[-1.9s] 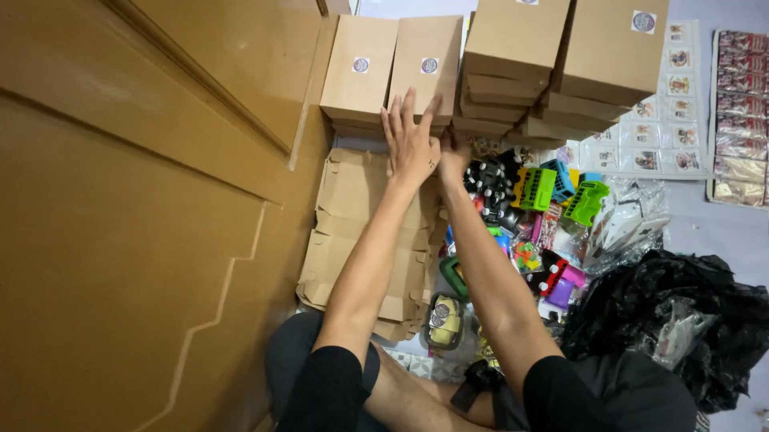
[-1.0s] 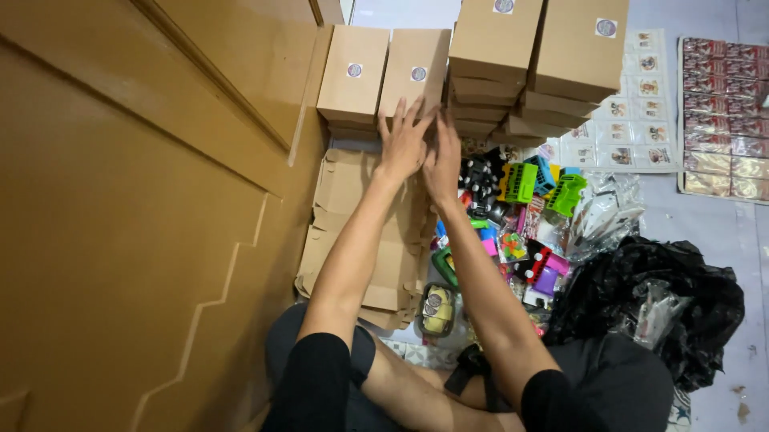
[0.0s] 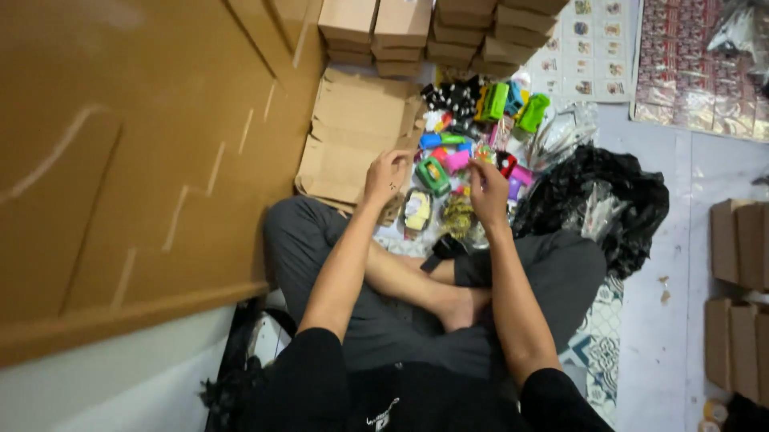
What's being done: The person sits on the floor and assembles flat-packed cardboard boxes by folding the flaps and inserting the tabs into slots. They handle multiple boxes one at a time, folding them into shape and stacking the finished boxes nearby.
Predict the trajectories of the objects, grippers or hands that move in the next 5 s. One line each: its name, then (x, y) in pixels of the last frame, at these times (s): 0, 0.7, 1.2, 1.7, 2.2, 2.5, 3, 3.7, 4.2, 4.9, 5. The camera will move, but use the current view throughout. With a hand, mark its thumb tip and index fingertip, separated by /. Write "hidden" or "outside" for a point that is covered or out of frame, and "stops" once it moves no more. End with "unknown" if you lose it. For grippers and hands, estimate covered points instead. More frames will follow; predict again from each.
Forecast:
foldable brown cardboard box blank: (361, 140) (361, 140) (380, 142) (412, 168) (456, 196) (451, 199) (459, 192) (484, 166) (426, 178) (434, 164) (436, 169)
left hand: (405, 161)/(409, 154) (397, 157)/(393, 159) (403, 161)/(402, 160) (387, 165)/(392, 153) (415, 185)/(411, 171) (423, 190)/(411, 188) (421, 195)/(414, 181) (424, 194)/(423, 180) (355, 180)/(371, 171) (436, 190)/(426, 191) (431, 199)/(425, 191)
right hand: (472, 168)/(466, 161) (445, 185)/(437, 173) (404, 152)/(406, 151) (444, 165)/(447, 158) (482, 215)/(485, 208) (486, 204)/(481, 207) (512, 201)/(503, 192) (518, 196)/(526, 186) (448, 215)/(444, 209) (441, 217)/(456, 207) (452, 214)/(465, 205)

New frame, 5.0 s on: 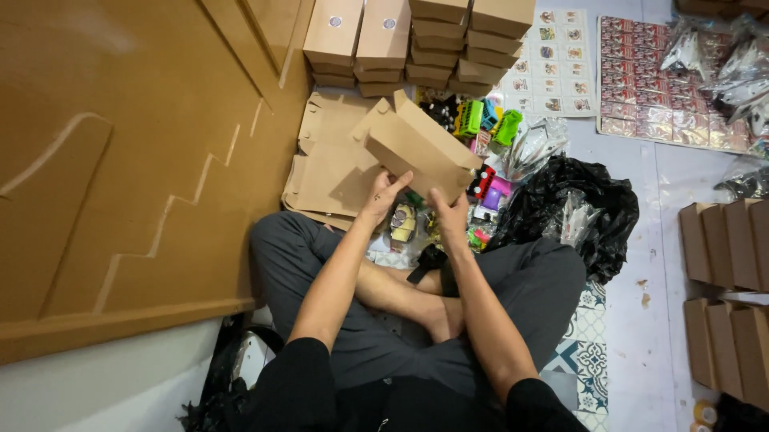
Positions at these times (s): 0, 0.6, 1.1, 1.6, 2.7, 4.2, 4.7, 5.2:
foldable brown cardboard box blank: (419, 145) (446, 149) (454, 152) (461, 152) (412, 153) (411, 156) (426, 158) (426, 159)
left hand: (414, 173)/(407, 167) (384, 167)/(396, 156) (401, 171)/(395, 167) (403, 167)/(400, 167) (428, 181)/(424, 178) (360, 155)/(367, 166) (389, 166)/(389, 173) (411, 170)/(406, 174)
right hand: (433, 190)/(445, 182) (474, 181)/(477, 178) (485, 182)/(487, 179) (490, 181)/(492, 177) (443, 184)/(449, 180) (439, 188)/(438, 187) (449, 187)/(456, 179) (458, 184)/(469, 173)

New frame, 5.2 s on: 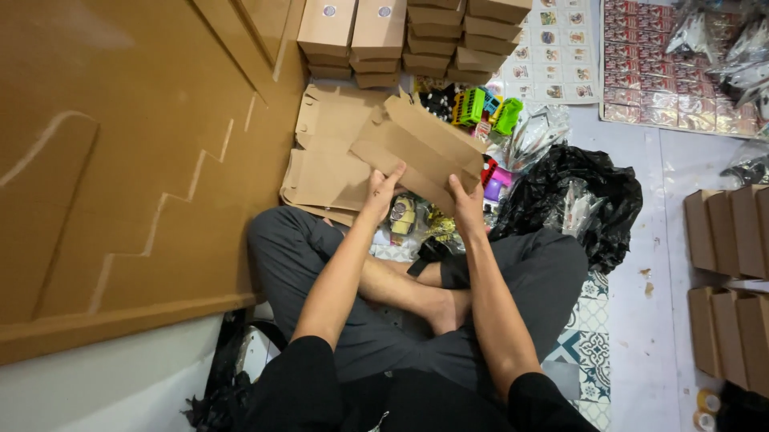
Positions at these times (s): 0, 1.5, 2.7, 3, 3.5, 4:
foldable brown cardboard box blank: (421, 150) (379, 148) (392, 136) (391, 136) (388, 132) (425, 139)
left hand: (406, 162)/(401, 166) (373, 165)/(375, 160) (394, 159)/(387, 152) (397, 162)/(393, 150) (386, 157)/(381, 148) (375, 141)/(374, 144)
right hand: (453, 175)/(465, 163) (402, 204)/(420, 167) (433, 182)/(424, 177) (442, 183)/(431, 178) (433, 175)/(448, 173) (459, 174)/(464, 174)

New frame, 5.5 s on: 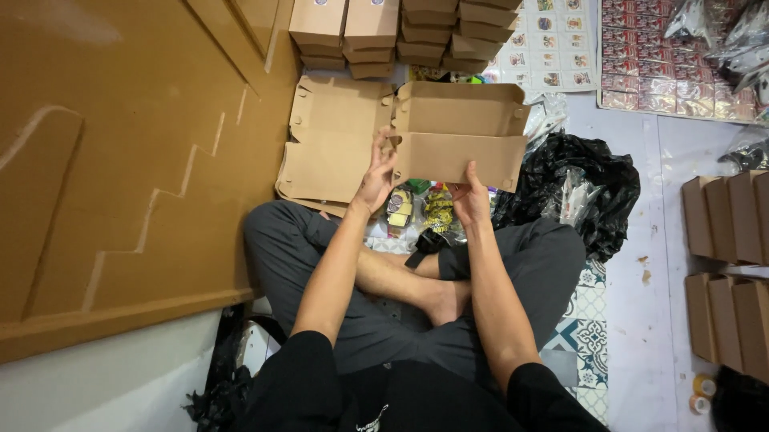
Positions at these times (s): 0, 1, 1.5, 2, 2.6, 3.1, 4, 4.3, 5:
foldable brown cardboard box blank: (459, 134) (465, 132) (466, 130) (464, 129) (428, 141) (425, 147) (419, 138) (423, 151) (433, 148)
left hand: (397, 155)/(386, 128) (394, 156)/(402, 148) (381, 140)/(399, 149) (395, 158)/(395, 141) (379, 142)/(365, 146) (383, 145)/(356, 137) (422, 173)/(438, 162) (408, 165)/(421, 146) (332, 125)/(352, 114)
right hand: (474, 161)/(469, 157) (482, 164)/(471, 158) (484, 163)/(473, 157) (482, 162)/(472, 156) (473, 161)/(476, 153) (468, 168)/(465, 168) (440, 170)/(444, 167) (443, 173)/(447, 170) (465, 181)/(471, 167)

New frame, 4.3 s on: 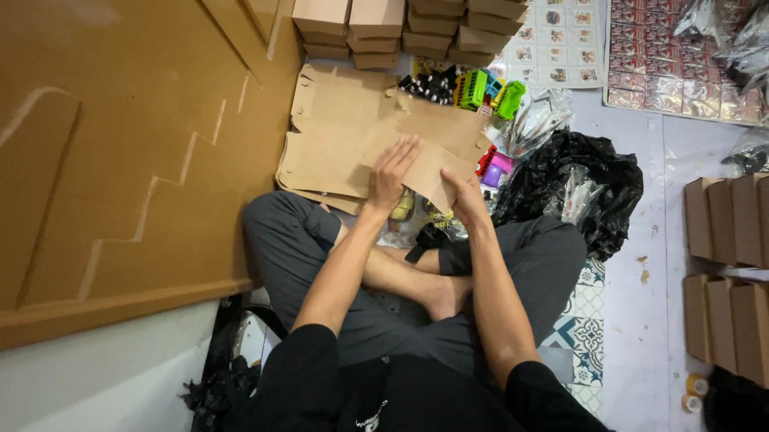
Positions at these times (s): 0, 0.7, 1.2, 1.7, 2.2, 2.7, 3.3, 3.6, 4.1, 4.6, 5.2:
foldable brown cardboard box blank: (427, 146) (436, 143) (430, 165) (447, 153) (422, 154) (409, 169) (411, 168) (426, 149) (451, 134) (471, 131) (439, 142)
left hand: (410, 160)/(425, 141) (336, 116)/(356, 106) (384, 133)/(376, 129) (377, 134)/(389, 149) (390, 138)/(391, 156) (357, 125)/(347, 131) (372, 129)/(359, 113) (390, 139)/(392, 136) (398, 143)/(406, 143) (400, 162)/(423, 157) (406, 149)/(406, 162)
right hand: (445, 169)/(450, 166) (467, 178)/(473, 164) (504, 176)/(486, 175) (462, 163)/(472, 159) (434, 170)/(440, 166) (428, 184)/(433, 177) (425, 178)/(432, 174) (437, 163)/(442, 160) (463, 153)/(468, 150) (478, 151)/(485, 149) (446, 162)/(479, 140)

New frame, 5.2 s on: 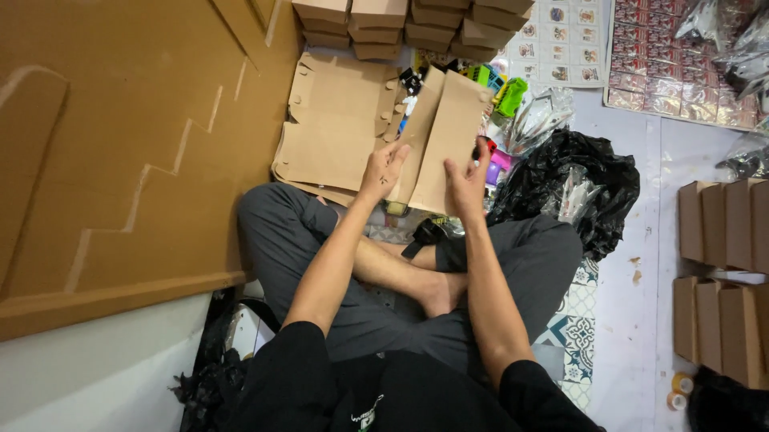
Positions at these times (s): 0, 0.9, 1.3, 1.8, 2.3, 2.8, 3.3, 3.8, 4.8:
foldable brown cardboard box blank: (441, 140) (431, 131) (436, 137) (428, 137) (430, 149) (406, 162) (433, 146) (457, 136) (468, 136)
left hand: (408, 147)/(407, 160) (400, 143)/(392, 124) (430, 164)/(422, 127) (431, 164)/(430, 134) (409, 143)/(407, 148) (374, 122)/(371, 122) (392, 126)/(399, 126) (411, 152)/(419, 156) (443, 181)/(433, 134)
right hand: (447, 161)/(481, 139) (445, 162)/(463, 135) (420, 169)/(429, 147) (428, 158)/(437, 142) (440, 163)/(443, 162) (418, 177)/(424, 181) (442, 161)/(444, 163) (462, 153)/(463, 158) (491, 154)/(488, 144)

